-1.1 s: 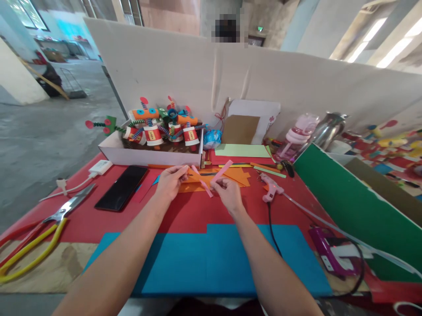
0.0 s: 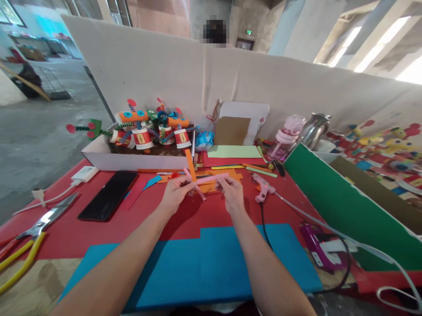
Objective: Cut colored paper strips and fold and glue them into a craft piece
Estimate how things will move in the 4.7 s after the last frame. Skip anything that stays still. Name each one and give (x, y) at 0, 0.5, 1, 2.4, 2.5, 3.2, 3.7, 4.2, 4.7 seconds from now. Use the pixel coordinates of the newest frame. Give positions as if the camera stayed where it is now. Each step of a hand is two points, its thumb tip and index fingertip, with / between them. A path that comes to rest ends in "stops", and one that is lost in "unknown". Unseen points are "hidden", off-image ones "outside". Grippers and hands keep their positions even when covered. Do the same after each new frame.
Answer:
right hand: (217, 175)/(217, 180) (198, 187)/(198, 187) (202, 183)/(202, 187) (202, 183)/(201, 185) (201, 183)/(200, 185) (206, 181)/(206, 181) (201, 184)/(202, 187) stops

